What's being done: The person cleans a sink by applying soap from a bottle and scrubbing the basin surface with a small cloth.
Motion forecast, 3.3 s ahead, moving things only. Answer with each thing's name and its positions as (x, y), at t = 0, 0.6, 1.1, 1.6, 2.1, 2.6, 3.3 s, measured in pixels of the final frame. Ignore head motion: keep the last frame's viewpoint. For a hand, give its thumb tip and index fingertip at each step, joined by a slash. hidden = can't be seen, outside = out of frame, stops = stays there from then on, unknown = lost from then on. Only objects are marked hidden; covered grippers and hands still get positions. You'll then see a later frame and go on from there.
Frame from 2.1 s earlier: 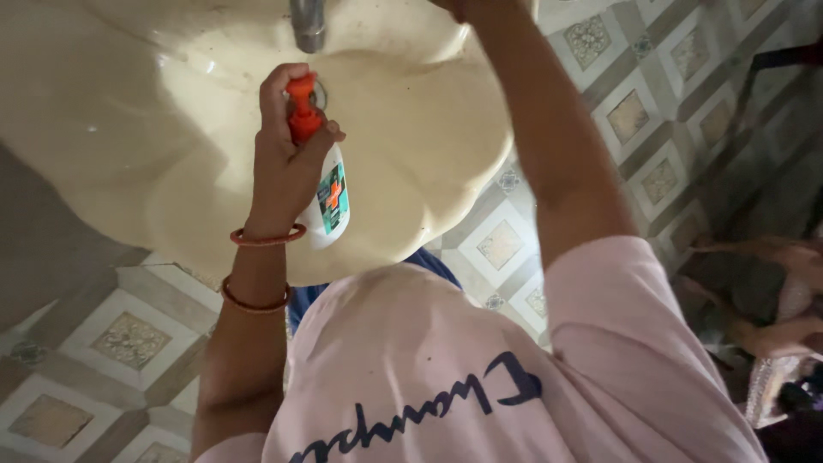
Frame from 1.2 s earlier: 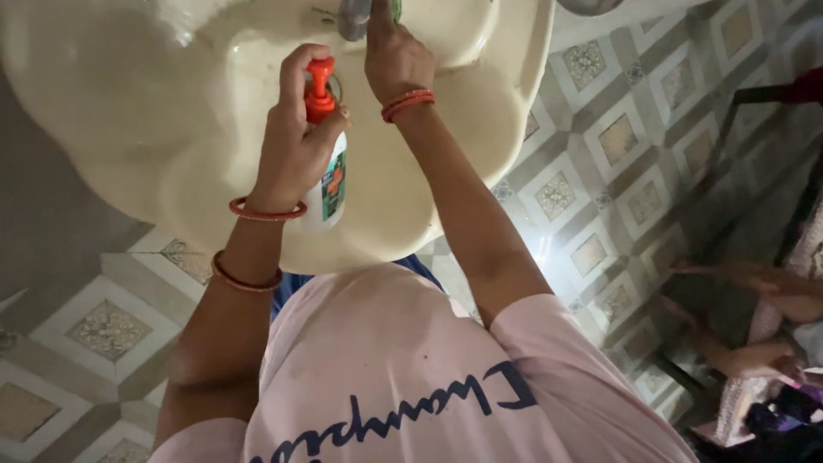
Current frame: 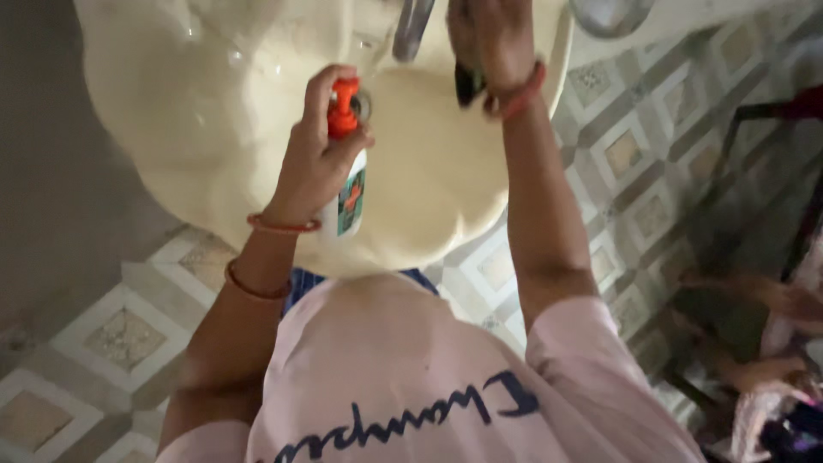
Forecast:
white soap bottle with orange pump: (343, 161) (335, 162) (328, 166) stops
green scrub brush with dark scouring cloth: (465, 64) (563, 27) (486, 74) (412, 119) (435, 63) (417, 86) (410, 97)
left hand: (372, 134)/(352, 69) (356, 133)/(335, 70) (346, 134)/(327, 76) (340, 126)/(314, 79) (337, 131)/(312, 76) (340, 130)/(311, 71) (341, 130)/(317, 78)
right hand: outside/(470, 5) outside/(452, 17) unknown

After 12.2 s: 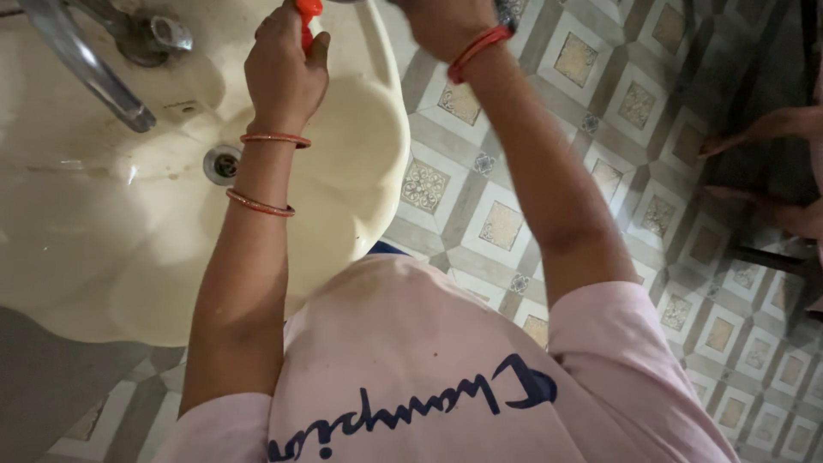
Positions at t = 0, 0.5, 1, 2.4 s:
green scrub brush with dark scouring cloth: hidden outside hidden (408, 45)
left hand: (326, 35)/(301, 3) (329, 33)/outside (333, 30)/(309, 9) (324, 41)/(302, 22)

